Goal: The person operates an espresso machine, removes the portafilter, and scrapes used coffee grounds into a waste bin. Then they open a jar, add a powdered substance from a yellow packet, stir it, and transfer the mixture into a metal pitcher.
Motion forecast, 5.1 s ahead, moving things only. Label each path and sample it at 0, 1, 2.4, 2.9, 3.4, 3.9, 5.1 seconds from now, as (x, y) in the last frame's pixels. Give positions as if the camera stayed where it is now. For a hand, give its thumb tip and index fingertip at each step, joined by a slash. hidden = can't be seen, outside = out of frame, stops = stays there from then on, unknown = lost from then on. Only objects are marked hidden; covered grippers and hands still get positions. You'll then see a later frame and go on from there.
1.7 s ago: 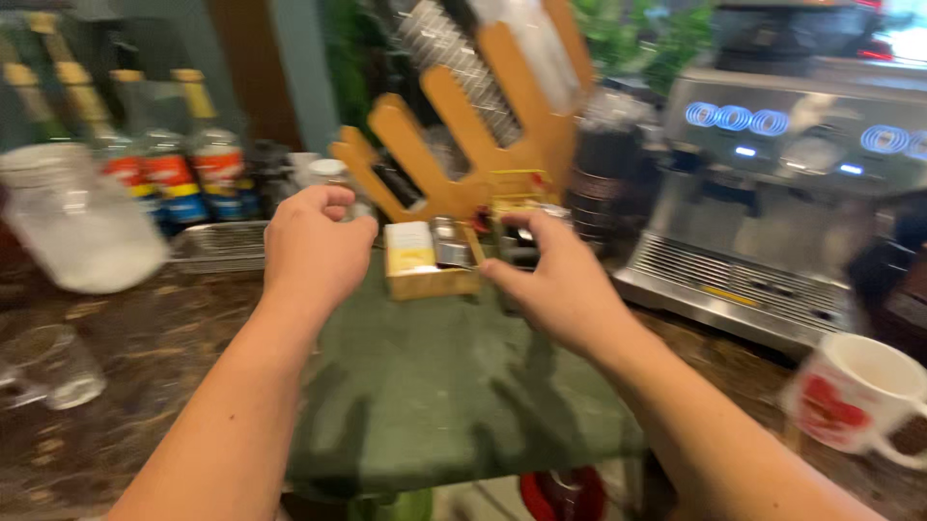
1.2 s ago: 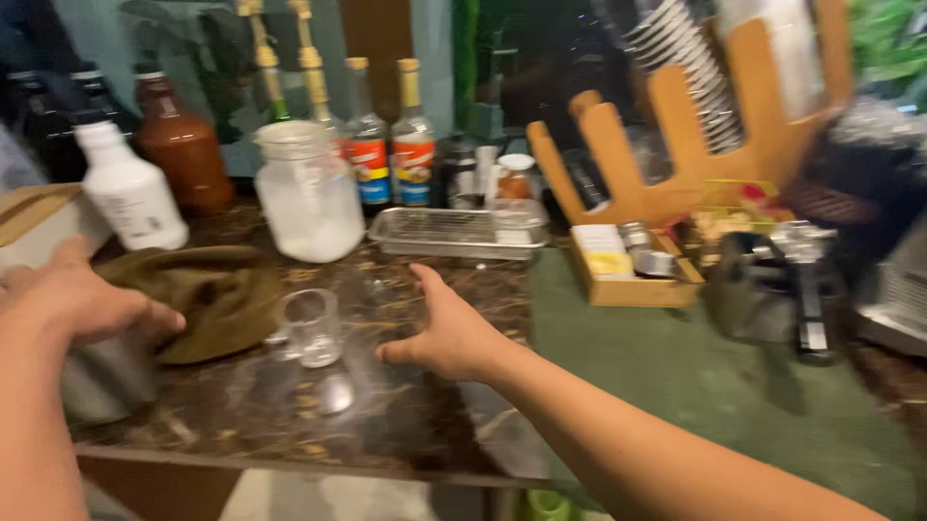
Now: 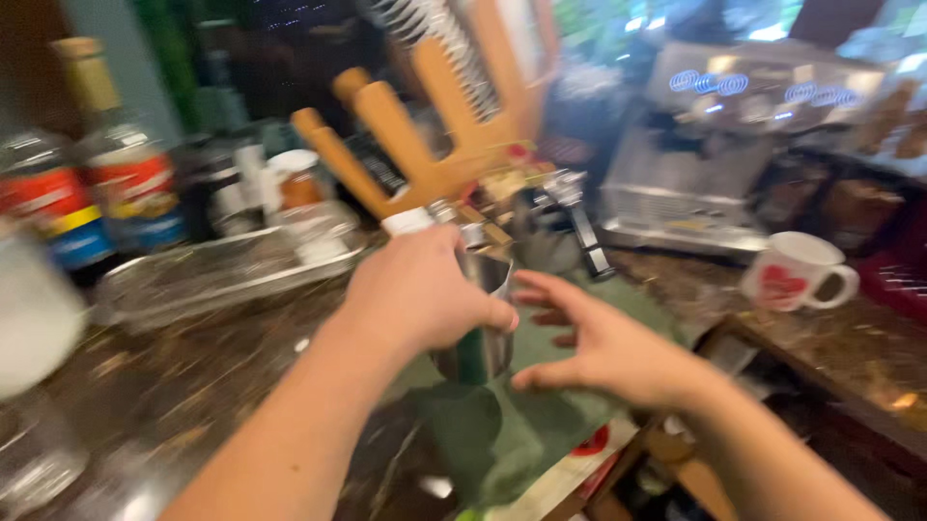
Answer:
stainless steel milk pitcher: (475, 326) (561, 289) (522, 282) (530, 285) (526, 297) stops
glass jar with hinged clip lid: (29, 311) (29, 311) (258, 179) (413, 281) (434, 284) (438, 288) (421, 276)
metal spoon: hidden hidden hidden (447, 268) (449, 285) (449, 285) (405, 289)
left hand: (508, 333)/(460, 274) (426, 211)/(401, 191) (433, 220)/(400, 164) (488, 217)/(419, 130) (481, 238)/(404, 147) (449, 258)/(414, 215) (372, 264)/(375, 246)
right hand: (526, 380)/(514, 275) (602, 272)/(582, 242) (522, 287)/(544, 239) (532, 286)/(557, 235) (520, 202)/(527, 136) (428, 226)/(437, 166) (551, 108)/(451, 119)

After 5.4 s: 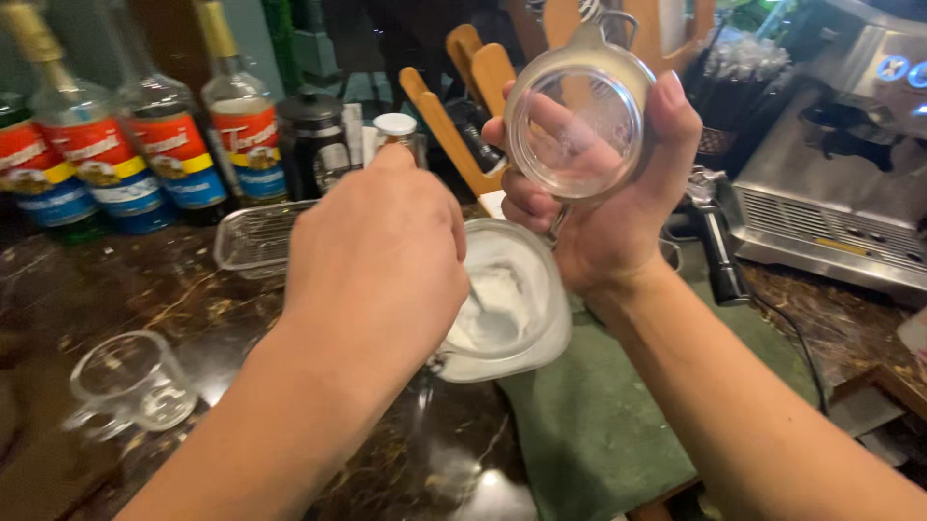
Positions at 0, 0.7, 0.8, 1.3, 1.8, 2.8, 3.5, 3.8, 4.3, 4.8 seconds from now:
glass jar with hinged clip lid: (500, 307) (464, 294) (477, 294) (493, 289) (488, 290) (488, 298) stops
metal spoon: (479, 301) (473, 234) (484, 235) (491, 224) (491, 230) (492, 239) stops
yellow creamer packet: hidden hidden hidden hidden hidden hidden outside outside (716, 174) (536, 137)
left hand: (434, 258)/(446, 254) (444, 226)/(429, 212) (467, 206)/(450, 197) (471, 201)/(467, 191) (495, 184)/(486, 183) (507, 189)/(499, 173) (648, 109)/(634, 100) (686, 100)/(673, 92) (798, 109)/(757, 101) outside
right hand: (682, 75)/(507, 103) (646, 73)/(515, 92) (670, 98)/(553, 103) (606, 206)/(566, 198) (599, 200)/(581, 184) outside unknown

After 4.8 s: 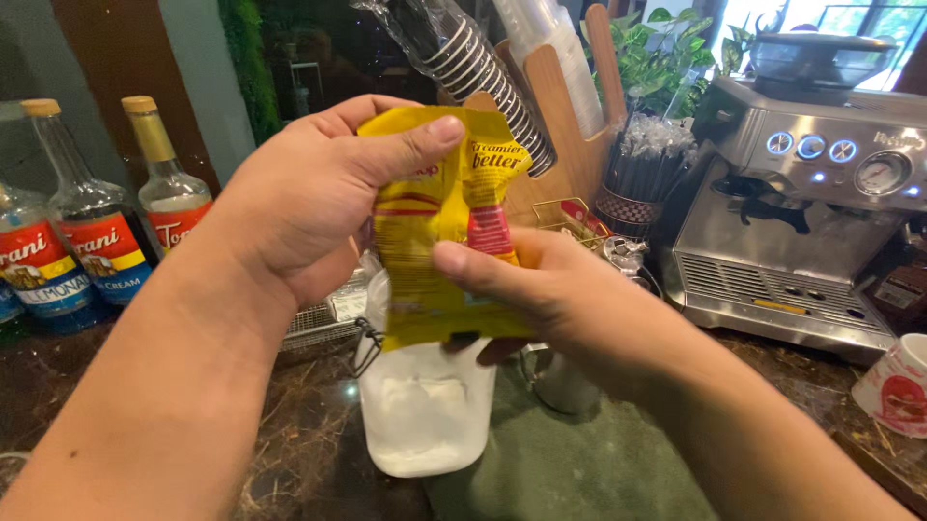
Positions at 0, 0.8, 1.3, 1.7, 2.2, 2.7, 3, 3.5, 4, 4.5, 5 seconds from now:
yellow creamer packet: (446, 224) (412, 142) (358, 181) (395, 217) (398, 221) (404, 215) (413, 213) (419, 230) (418, 232) (414, 218) (410, 203)
left hand: (440, 124)/(447, 120) (184, 159)/(298, 188) (239, 151)/(279, 157) (362, 188)/(364, 184) (380, 163)/(386, 176) (396, 142)/(397, 150) (426, 189)/(407, 183) (420, 181)/(415, 180) (437, 207)/(416, 196) (409, 219)/(396, 196) (376, 220)/(373, 214)
right hand: (452, 258)/(435, 275) (256, 176)/(285, 186) (538, 137)/(526, 144) (481, 192)/(465, 184) (440, 209)/(428, 206) (442, 203)/(426, 200) (446, 195)/(432, 194) (442, 192)/(428, 192) (442, 200)/(431, 198) (453, 199)/(444, 192) (471, 192)/(462, 185)

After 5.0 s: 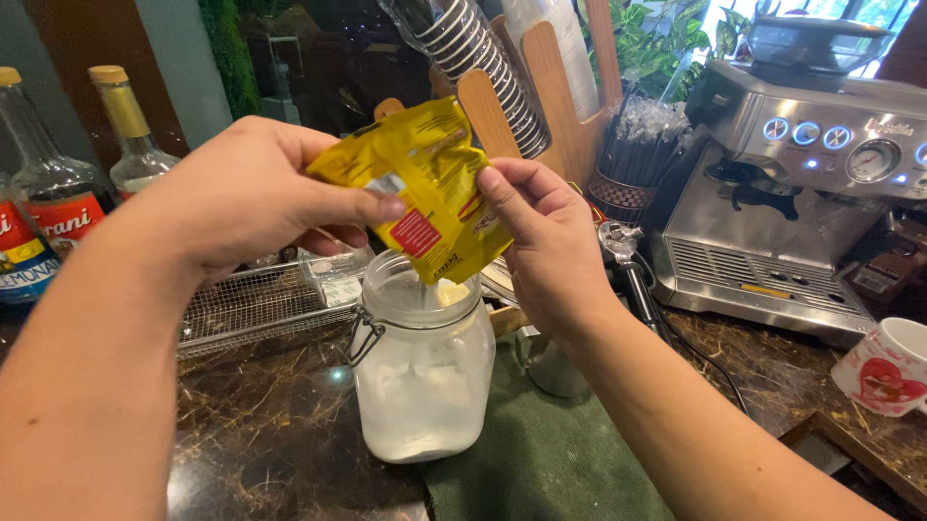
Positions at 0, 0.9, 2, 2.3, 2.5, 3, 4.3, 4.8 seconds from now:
yellow creamer packet: (417, 188) (428, 200) (408, 173) (405, 163) (407, 172) (396, 198) (390, 222) (386, 231)
left hand: (394, 207)/(387, 200) (369, 169)/(372, 167) (326, 136)/(331, 132) (332, 126)/(335, 122) (332, 134)/(337, 128) (374, 227)/(382, 217) (386, 246)/(387, 222) (379, 242)/(377, 225)
right hand: (492, 178)/(480, 170) (451, 243)/(458, 214) (472, 269)/(458, 241) (468, 268)/(452, 240) (468, 270)/(456, 238) (450, 248)/(444, 242) (432, 272)/(419, 237) (442, 245)/(439, 231)

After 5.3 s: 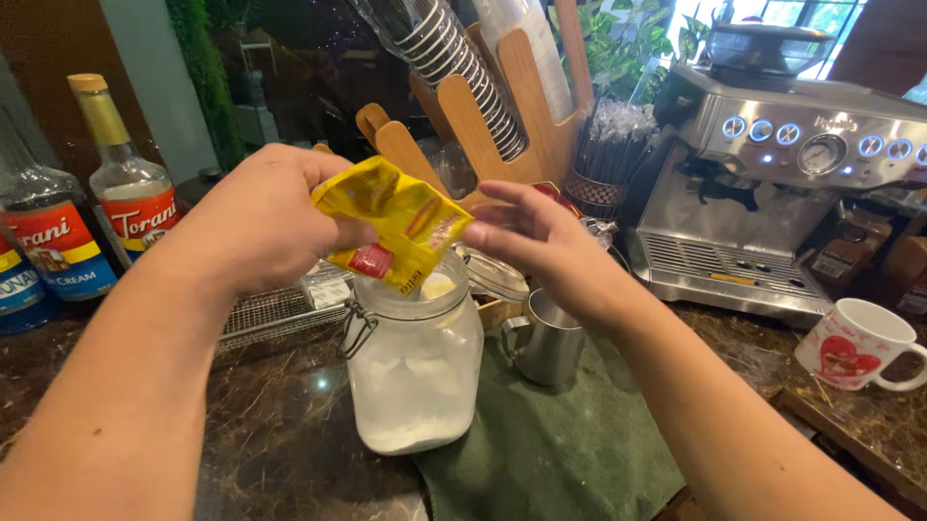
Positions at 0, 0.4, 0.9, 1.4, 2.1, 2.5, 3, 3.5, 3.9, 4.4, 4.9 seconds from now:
stainless steel milk pitcher: (550, 342) (550, 342) (550, 342) (550, 342) (550, 342) (550, 342) (550, 342) (550, 342) (589, 339) (563, 370) (563, 370)
glass jar with hinged clip lid: (414, 360) (414, 360) (407, 360) (392, 363) (435, 342) (428, 374) (469, 418) (724, 415) (789, 374) (786, 376) (753, 386)
yellow creamer packet: (391, 224) (388, 223) (291, 256) (276, 396) stops
left hand: (379, 237)/(375, 209) (365, 240)/(359, 217) (256, 266)/(255, 252) (249, 340)/(192, 333) (426, 288)/(403, 272) (461, 343)/(440, 318) (503, 348)/(458, 321) (572, 304)/(557, 280) (559, 334)/(549, 332) (639, 309)/(625, 300) (645, 390)/(641, 363)
right hand: (473, 239)/(480, 189) (442, 323)/(514, 225) (386, 372)/(478, 238) (376, 342)/(426, 253) (421, 390)/(466, 237) (417, 430)/(440, 271) (456, 479)/(494, 286) (667, 438)/(743, 298) (710, 407)/(774, 288) (704, 415)/(754, 293) (676, 436)/(726, 304)

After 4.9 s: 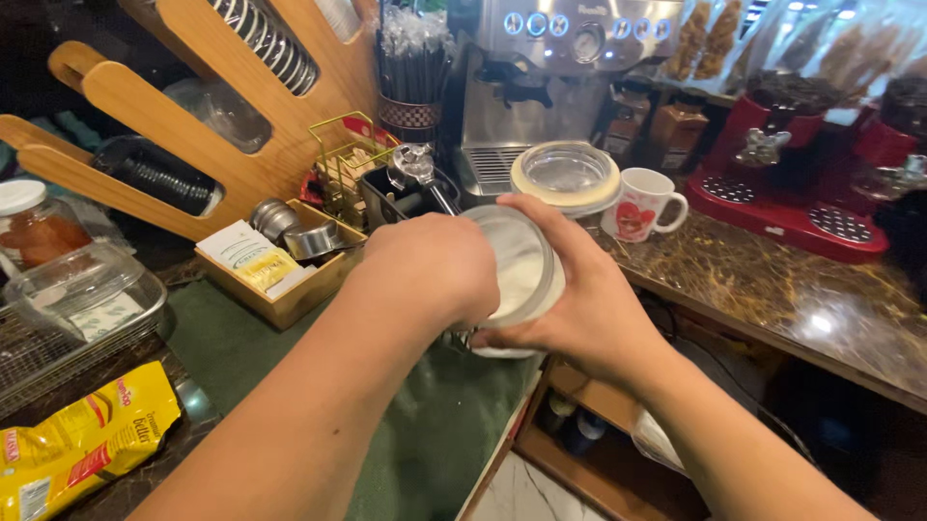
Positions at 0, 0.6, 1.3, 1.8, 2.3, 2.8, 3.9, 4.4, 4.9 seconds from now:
glass jar with hinged clip lid: (507, 285) (523, 285) (507, 288) (448, 318) (431, 319) (488, 286) (505, 286) (492, 288) (446, 297)
metal spoon: hidden hidden (488, 283) (462, 295) (438, 306) (410, 254) (356, 268) (364, 154) hidden
left hand: (456, 309)/(453, 282) (478, 258)/(464, 247) (473, 277)/(470, 267) (427, 309)/(427, 300) (389, 311)/(388, 319) (316, 233)/(322, 266) (311, 246)/(304, 244) (259, 79)/(268, 117) (428, 283)/(414, 275)
right hand: (482, 346)/(504, 201) (494, 327)/(522, 189) (483, 350)/(505, 204) (426, 379)/(431, 244) (421, 388)/(428, 243) (451, 332)/(502, 194) (458, 306)/(526, 186) (453, 326)/(511, 192) (414, 355)/(444, 222)

